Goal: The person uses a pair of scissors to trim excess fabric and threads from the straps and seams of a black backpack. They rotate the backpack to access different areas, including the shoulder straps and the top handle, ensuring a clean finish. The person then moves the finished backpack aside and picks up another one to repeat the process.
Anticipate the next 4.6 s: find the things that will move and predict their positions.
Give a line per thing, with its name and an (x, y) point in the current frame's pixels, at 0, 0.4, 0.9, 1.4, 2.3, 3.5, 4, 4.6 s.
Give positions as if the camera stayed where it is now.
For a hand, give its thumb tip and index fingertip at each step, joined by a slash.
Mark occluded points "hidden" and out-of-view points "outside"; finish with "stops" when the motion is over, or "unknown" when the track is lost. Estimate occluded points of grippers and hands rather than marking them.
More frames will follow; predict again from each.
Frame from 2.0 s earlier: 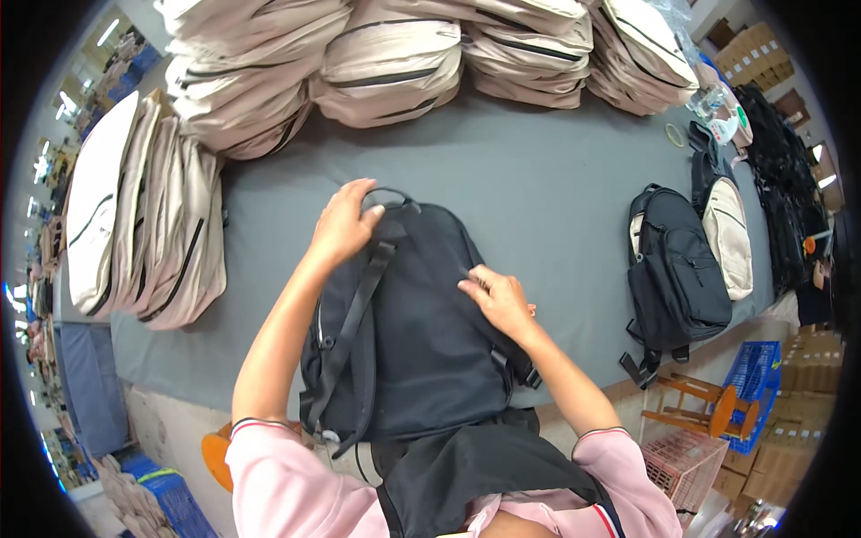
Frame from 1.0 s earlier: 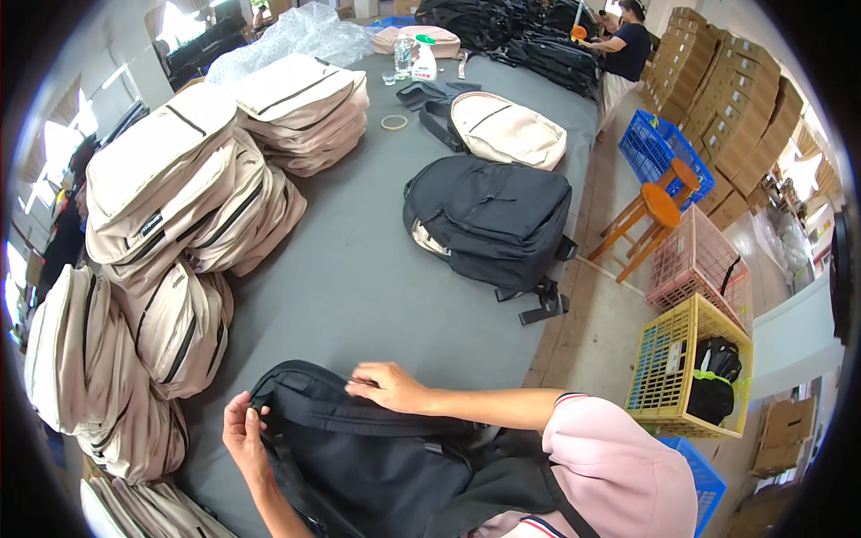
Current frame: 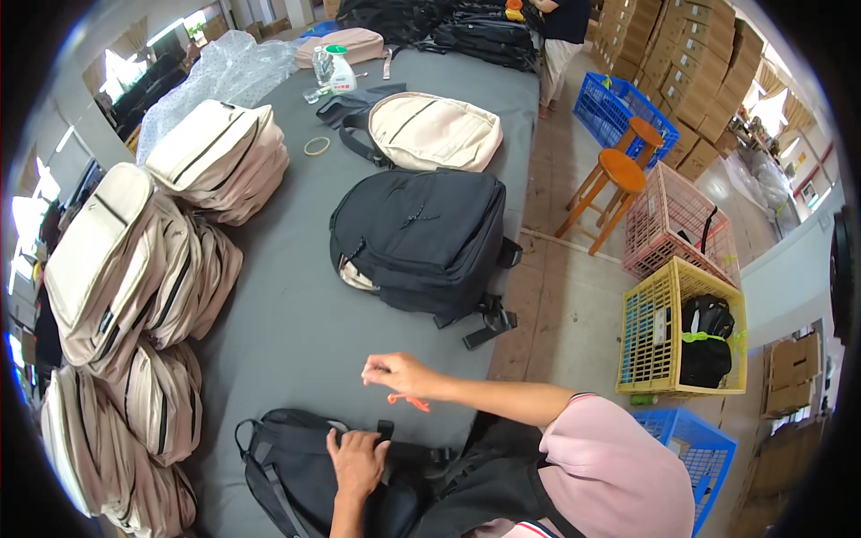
black backpack: (320, 479) (289, 498) (296, 504) (291, 505) (311, 524) stops
cream backpack with black straps: (428, 132) (428, 132) (428, 132) (432, 138) (318, 330) (345, 363) (339, 362) (326, 373)
thread snips with orange cord: (381, 370) (447, 159) (384, 141) (377, 120) (333, 325) hidden hidden (355, 204)
left hand: (385, 444)/(378, 437) (337, 470)/(333, 472) (340, 466)/(334, 469) (346, 470)/(342, 476) (308, 444)/(309, 435) (380, 444)/(363, 432) (348, 456)/(342, 442) (338, 417)/(328, 420)
right hand: (364, 374)/(369, 379) (440, 165)/(441, 172) (382, 147)/(391, 143) (372, 127)/(375, 117) (335, 352)/(315, 342) (363, 245)/(344, 258) (368, 234)/(345, 248) (336, 219)/(325, 206)

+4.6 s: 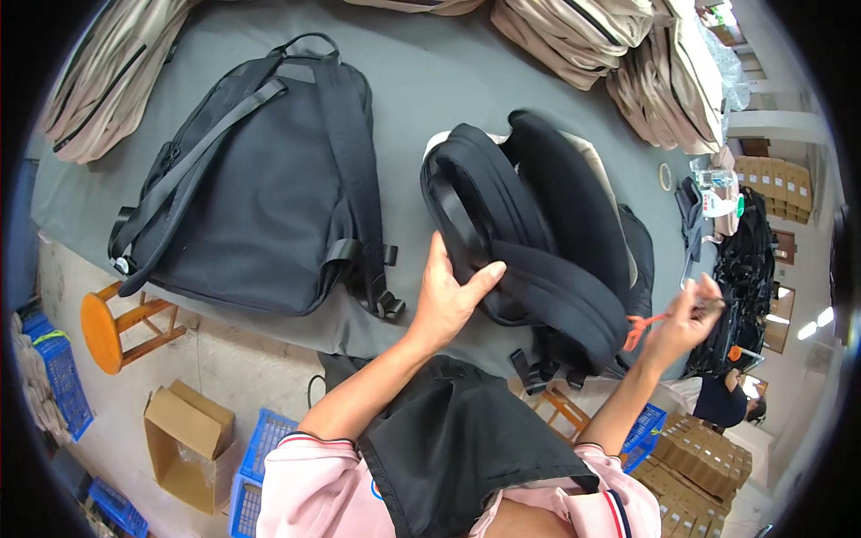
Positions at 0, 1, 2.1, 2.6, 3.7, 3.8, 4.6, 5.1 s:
black backpack: (256, 188) (256, 188) (256, 188) (256, 188) (256, 188) (256, 188) (256, 184) (327, 219)
cream backpack with black straps: (531, 229) (555, 236) (540, 239) (522, 227) (725, 320) (686, 330) (668, 325) (668, 325)
thread snips with orange cord: (702, 308) (612, 198) (578, 188) hidden (688, 395) (664, 362) (519, 286) (415, 166)
left hand: (502, 263)/(476, 232) (557, 300)/(523, 274) (516, 286)/(512, 227) (453, 277)/(455, 232) (772, 282)/(756, 231) (723, 244)/(706, 216) (263, 276)/(243, 232) (312, 400)/(352, 346)
right hand: (692, 282)/(704, 275) (590, 207)/(581, 184) (557, 205)/(550, 180) (588, 253)/(592, 226) (697, 384)/(707, 385) (668, 355)/(675, 351) (501, 285)/(481, 278) (394, 180)/(412, 167)

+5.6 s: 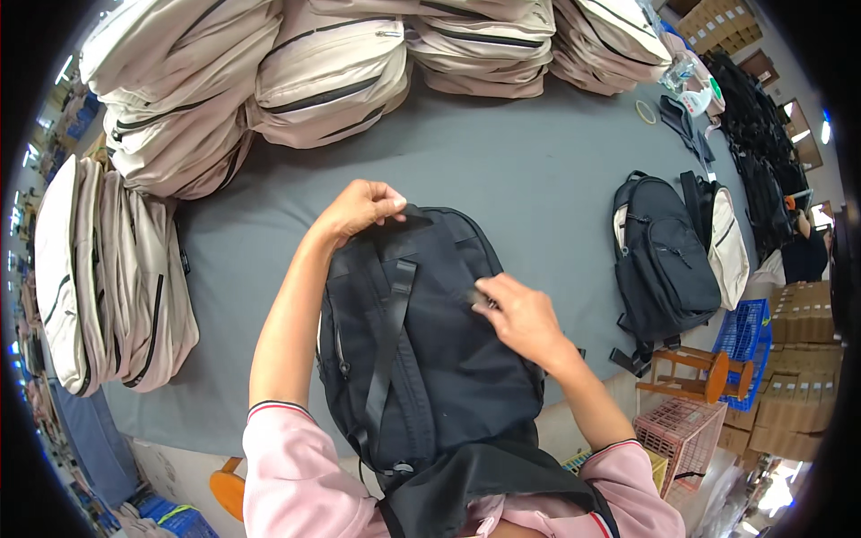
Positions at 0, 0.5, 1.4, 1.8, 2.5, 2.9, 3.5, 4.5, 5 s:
black backpack: (428, 336) (421, 329) (416, 320) (416, 322) (421, 323) (420, 324) (421, 323) (420, 322) (408, 315)
thread snips with orange cord: (480, 299) (423, 205) (421, 195) (415, 191) (404, 204) (405, 206) (407, 201) (405, 202) (395, 185)
left hand: (405, 203)/(402, 208) (392, 199)/(395, 181) (379, 199)/(385, 185) (382, 189)/(390, 186) (387, 191)/(387, 193) (388, 194)/(388, 190) (389, 195)/(388, 191) (384, 195)/(386, 190) (347, 222)/(345, 218)
right hand: (480, 305)/(481, 286) (422, 212)/(422, 201) (413, 205)/(416, 192) (404, 206)/(404, 207) (415, 210)/(409, 198) (417, 209)/(409, 199) (416, 205)/(411, 197) (412, 207)/(404, 197) (391, 193)/(386, 182)

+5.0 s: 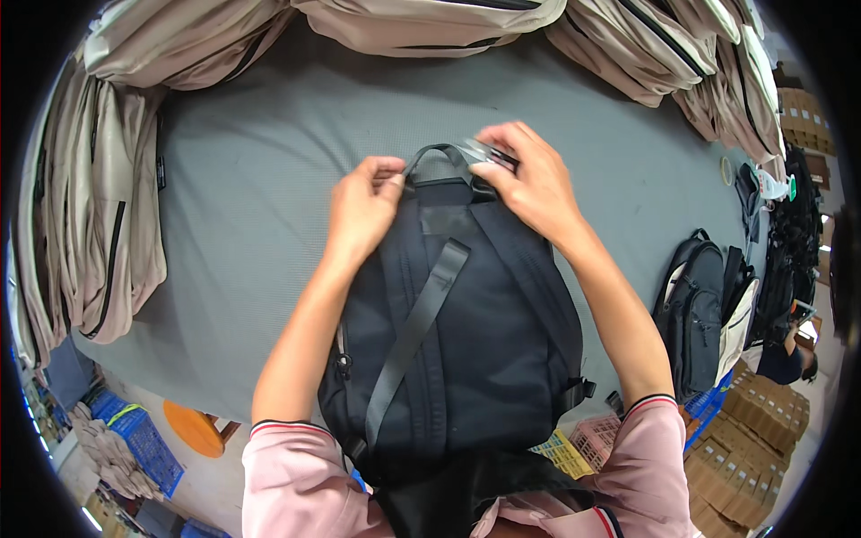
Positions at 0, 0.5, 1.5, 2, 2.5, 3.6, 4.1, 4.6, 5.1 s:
thread snips with orange cord: (492, 155) (443, 145) (436, 172) (441, 142) (430, 181) (540, 340) (543, 327) (548, 274) (520, 194)
left hand: (401, 175)/(396, 164) (417, 180)/(422, 173) (416, 180)/(424, 173) (406, 172)/(409, 163) (401, 177)/(397, 154) (419, 248)/(379, 202) (407, 279)/(352, 230) (402, 267)/(366, 215) (408, 176)/(396, 158)
right hand: (482, 162)/(480, 144) (440, 159)/(438, 146) (452, 174)/(441, 159) (434, 154)/(436, 139) (440, 192)/(443, 178) (509, 348)/(529, 349) (515, 336)/(545, 338) (526, 279)/(539, 260) (506, 201)/(518, 188)

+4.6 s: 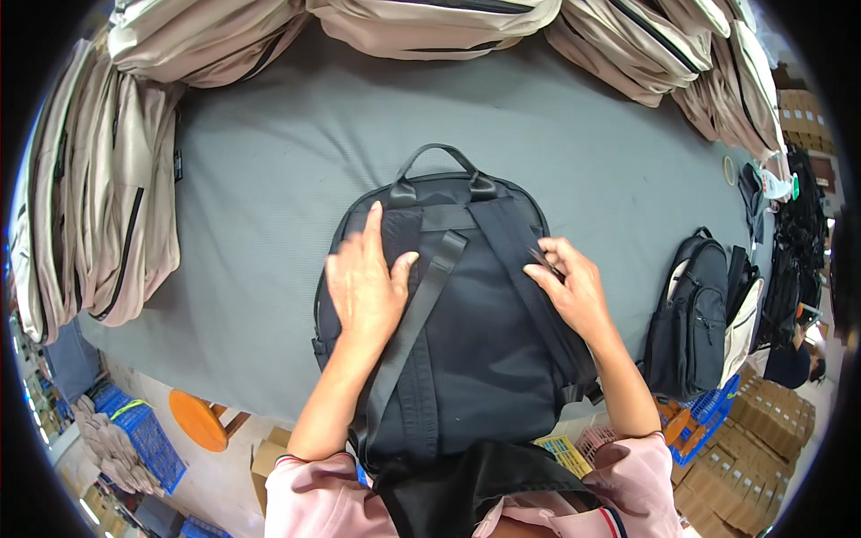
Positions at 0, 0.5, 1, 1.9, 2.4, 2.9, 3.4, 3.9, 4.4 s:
thread snips with orange cord: (548, 264) (519, 186) (483, 159) (448, 133) (440, 140) (443, 159) (528, 258) (526, 281) (521, 303)
left hand: (408, 256)/(375, 205) (414, 171)/(403, 154) (456, 149)/(455, 157) (419, 173)/(390, 166) (411, 176)/(415, 167) (406, 169)/(407, 159) (468, 200)/(468, 180) (480, 181)/(464, 179) (490, 195)/(477, 195)
right hand: (527, 268)/(539, 251) (506, 193)/(518, 181) (469, 168)/(469, 170) (426, 143)/(425, 127) (437, 152)/(442, 141) (447, 167)/(455, 151) (507, 268)/(530, 262) (497, 288)/(519, 287) (502, 302)/(520, 298)

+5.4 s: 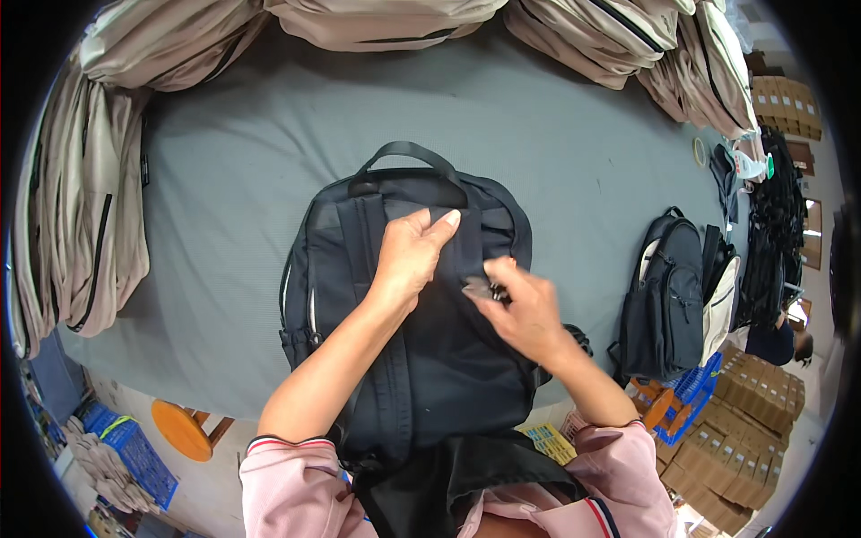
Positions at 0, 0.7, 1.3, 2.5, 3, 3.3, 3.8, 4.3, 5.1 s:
thread snips with orange cord: (487, 289) (469, 203) (473, 209) (461, 192) (396, 161) (449, 163) (608, 367) (545, 203) (429, 205)
left hand: (456, 212)/(456, 234) (452, 216)/(447, 231) (450, 223)/(435, 242) (356, 216)/(349, 229) (361, 243)/(362, 226) (363, 241)/(368, 231) (335, 391)/(320, 340) (326, 168)/(325, 167) (314, 167)/(324, 165)
right hand: (471, 291)/(489, 275) (473, 212)/(480, 199) (471, 215)/(479, 204) (458, 201)/(448, 175) (374, 167)/(366, 153) (427, 169)/(434, 169) (581, 385)/(600, 367) (519, 205)/(523, 210) (425, 221)/(433, 195)

